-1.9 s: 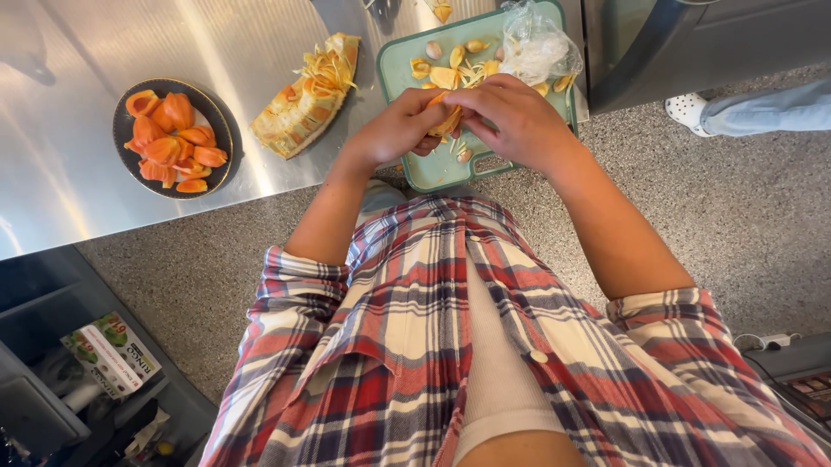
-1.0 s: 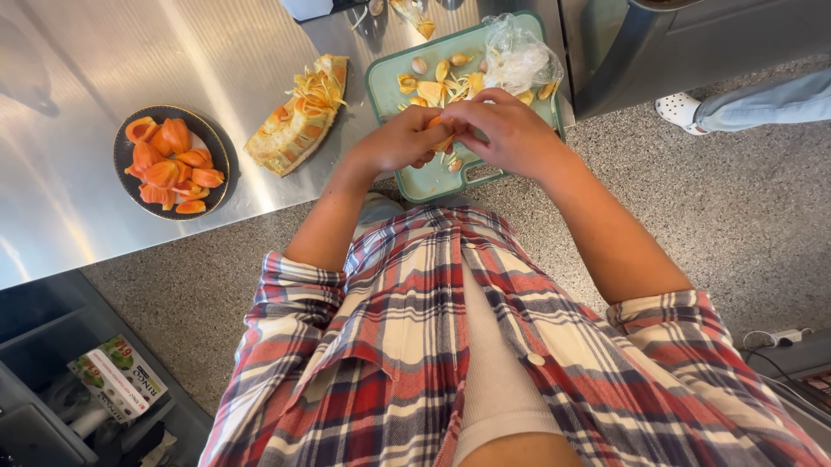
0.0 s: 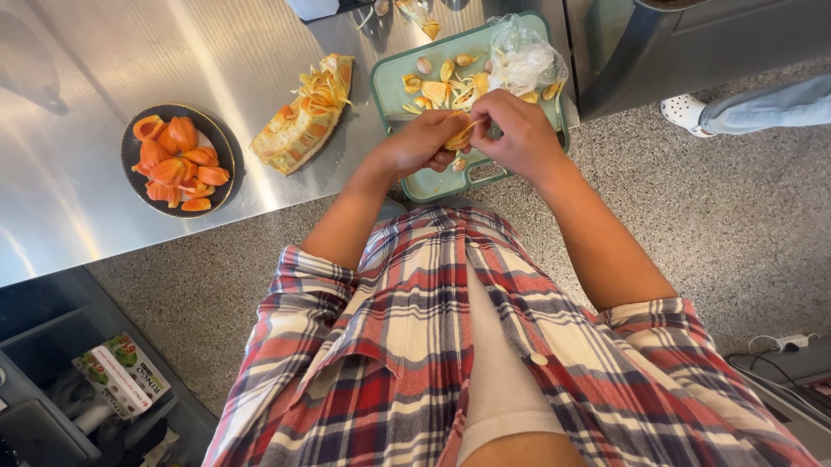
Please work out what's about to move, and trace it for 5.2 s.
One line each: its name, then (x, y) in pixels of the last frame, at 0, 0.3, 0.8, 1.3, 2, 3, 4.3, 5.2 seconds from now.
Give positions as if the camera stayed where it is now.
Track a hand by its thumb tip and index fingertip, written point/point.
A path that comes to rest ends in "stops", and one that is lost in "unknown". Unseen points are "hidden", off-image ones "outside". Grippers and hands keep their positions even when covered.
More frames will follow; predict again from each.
orange jackfruit pod: (458, 134) (446, 118) (435, 105) (441, 101) (444, 125) (448, 125) (369, 92) (404, 93)
left hand: (464, 117)/(465, 137) (441, 98)/(462, 109) (423, 92)/(437, 75) (423, 89)/(442, 85) (439, 102)/(449, 110) (435, 101)/(457, 105) (336, 75)/(363, 70) (402, 99)/(403, 80)
right hand: (473, 129)/(478, 116) (465, 141)/(464, 131) (484, 119)/(483, 101) (456, 144)/(454, 108) (456, 137)/(459, 112) (450, 149)/(465, 105) (513, 91)/(528, 58) (476, 67)/(470, 35)

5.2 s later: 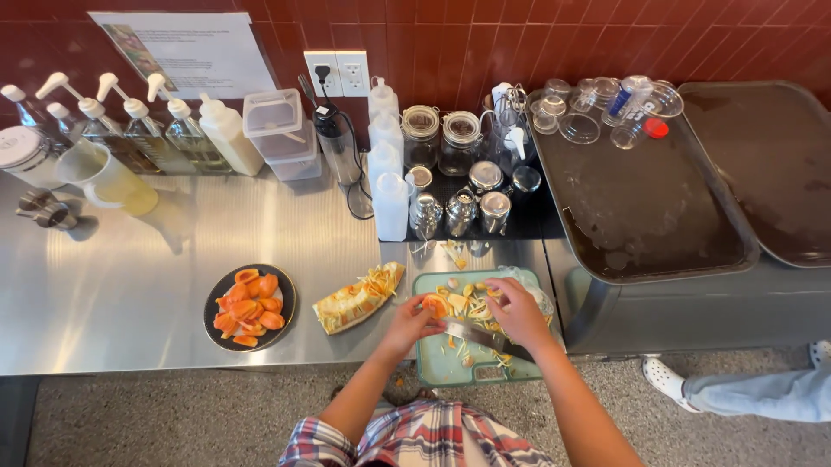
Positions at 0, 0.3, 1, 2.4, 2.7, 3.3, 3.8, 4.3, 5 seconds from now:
orange jackfruit pod: (434, 306) (459, 307) (469, 289) (429, 287) (442, 284) (442, 286) (431, 286) (436, 287) (449, 288)
left hand: (431, 308)/(436, 298) (454, 311)/(458, 295) (467, 295)/(474, 273) (433, 300)/(437, 279) (444, 298)/(446, 275) (455, 299)/(457, 276) (438, 300)/(450, 269) (438, 296)/(452, 271) (451, 294)/(466, 278)
right hand: (486, 302)/(486, 283) (474, 312)/(473, 291) (479, 303)/(489, 284) (429, 290)/(440, 270) (445, 294)/(450, 278) (484, 271)/(494, 263) (472, 279)/(479, 262) (446, 288)/(453, 273) (465, 294)/(476, 290)

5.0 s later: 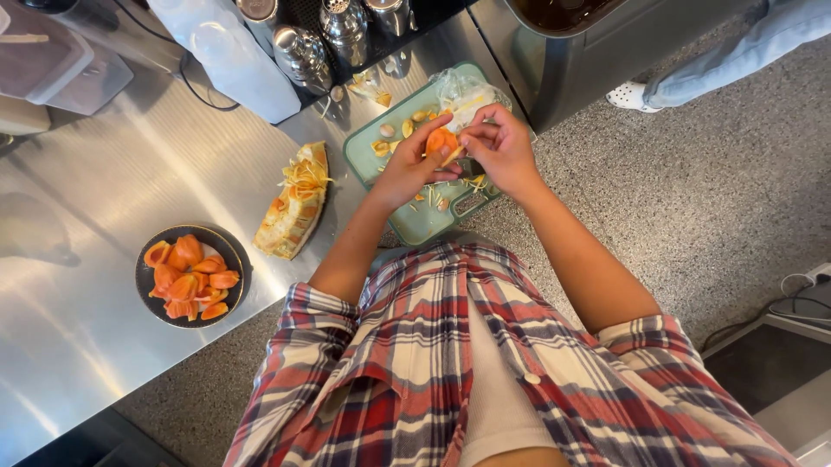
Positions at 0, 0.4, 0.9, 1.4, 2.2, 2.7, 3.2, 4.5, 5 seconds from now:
orange jackfruit pod: (441, 143) (413, 133) (396, 135) (406, 130) (417, 129) (415, 133) (419, 139) (408, 169) (380, 144)
black-handled kitchen knife: (469, 166) (469, 166) (469, 166) (469, 166) (469, 166) (469, 166) (469, 166) (461, 168) (453, 177)
left hand: (450, 149)/(452, 117) (413, 123)/(419, 113) (381, 132)/(391, 123) (393, 124)/(408, 119) (413, 124)/(419, 130) (412, 128)/(417, 134) (409, 132)/(427, 134) (422, 181)/(410, 154) (390, 159)/(391, 133)
right hand: (464, 138)/(474, 125) (470, 134)/(479, 117) (449, 137)/(449, 109) (423, 143)/(422, 129) (433, 145)/(434, 129) (432, 151)/(427, 136) (438, 146)/(430, 128) (506, 187)/(492, 149) (506, 189)/(496, 161)

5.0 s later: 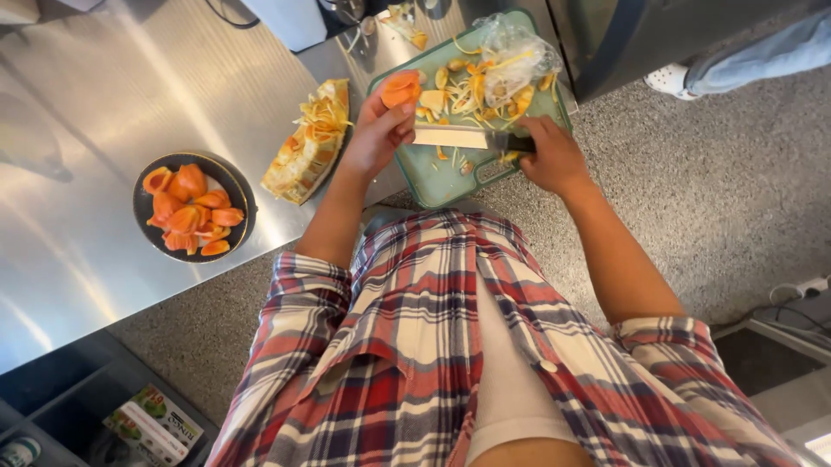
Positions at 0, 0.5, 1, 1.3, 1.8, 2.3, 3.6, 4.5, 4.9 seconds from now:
orange jackfruit pod: (400, 90) (385, 104) (396, 108) (382, 95) (385, 89) (372, 94) (448, 104) (458, 116) (451, 106)
black-handled kitchen knife: (473, 137) (487, 76) (389, 84) (376, 87) (377, 79) (440, 85) (435, 100) stops
left hand: (409, 108)/(413, 78) (341, 64)/(392, 84) (350, 68)/(408, 84) (331, 68)/(386, 71) (343, 60)/(385, 52) (325, 76)/(361, 61) (446, 115)/(449, 93) (439, 123)/(452, 98) (443, 113)/(449, 87)
right hand: (527, 158)/(521, 125) (495, 143)/(495, 137) (417, 150)/(424, 138) (410, 158)/(417, 142) (410, 156)/(419, 141) (465, 150)/(477, 110) (454, 113)/(448, 104) (453, 140)/(453, 115) (449, 130)/(448, 91)

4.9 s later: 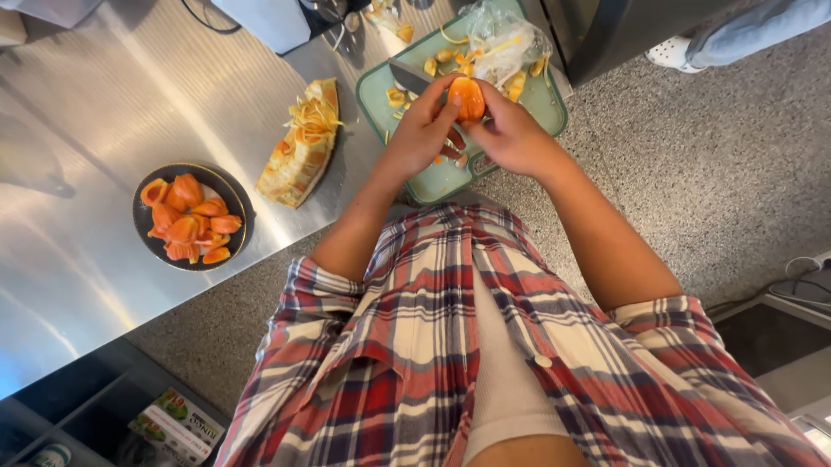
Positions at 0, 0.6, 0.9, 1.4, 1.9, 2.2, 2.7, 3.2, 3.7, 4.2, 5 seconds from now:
orange jackfruit pod: (466, 100) (470, 110) (469, 109) (473, 110) (472, 110) (473, 113) (474, 109) (477, 112) (463, 119) (445, 122) (432, 120)
left hand: (458, 107)/(462, 80) (463, 107)/(475, 102) (463, 108)/(474, 99) (467, 116)/(472, 92) (466, 116)/(475, 93) (463, 115)/(475, 95) (466, 137)/(465, 70) (468, 137)/(472, 76) (452, 139)/(450, 105) (436, 135)/(436, 110) (426, 117)/(428, 106)
right hand: (466, 125)/(462, 85) (469, 126)/(469, 118) (469, 123)/(471, 118) (468, 125)/(474, 113) (470, 123)/(473, 119) (471, 125)/(473, 119) (472, 123)/(465, 107) (473, 124)/(471, 123) (455, 129)/(451, 127) (448, 134)/(435, 119) (442, 136)/(427, 113)

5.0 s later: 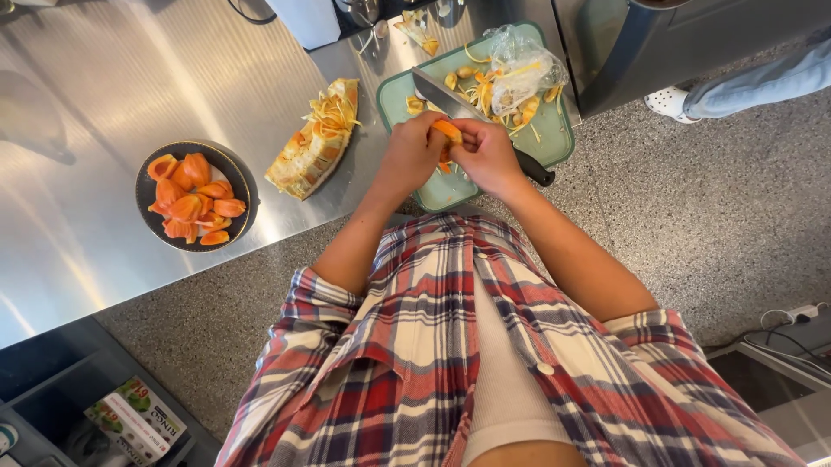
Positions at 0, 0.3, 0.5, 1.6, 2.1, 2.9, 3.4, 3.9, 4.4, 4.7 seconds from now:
orange jackfruit pod: (445, 132) (445, 134) (453, 130) (454, 126) (450, 136) (438, 144) (446, 138) (417, 127) (440, 136) (444, 141)
pale jackfruit seed: hidden hidden hidden (453, 131) (449, 141) (444, 146) (469, 119) (497, 110) (461, 67) (461, 67)
left hand: (440, 128)/(444, 119) (435, 128)/(444, 119) (441, 136)/(451, 109) (444, 120)/(454, 108) (442, 135)/(444, 128) (436, 138)/(437, 145) (439, 131)/(445, 132) (409, 126)/(408, 114) (431, 127)/(430, 127) (434, 134)/(434, 130)
right hand: (452, 149)/(441, 125) (452, 148)/(440, 128) (459, 140)/(447, 121) (457, 135)/(445, 116) (451, 148)/(439, 136) (445, 151)/(449, 141) (455, 122)/(457, 124) (481, 122)/(483, 110) (448, 154)/(449, 139) (456, 169)/(457, 150)

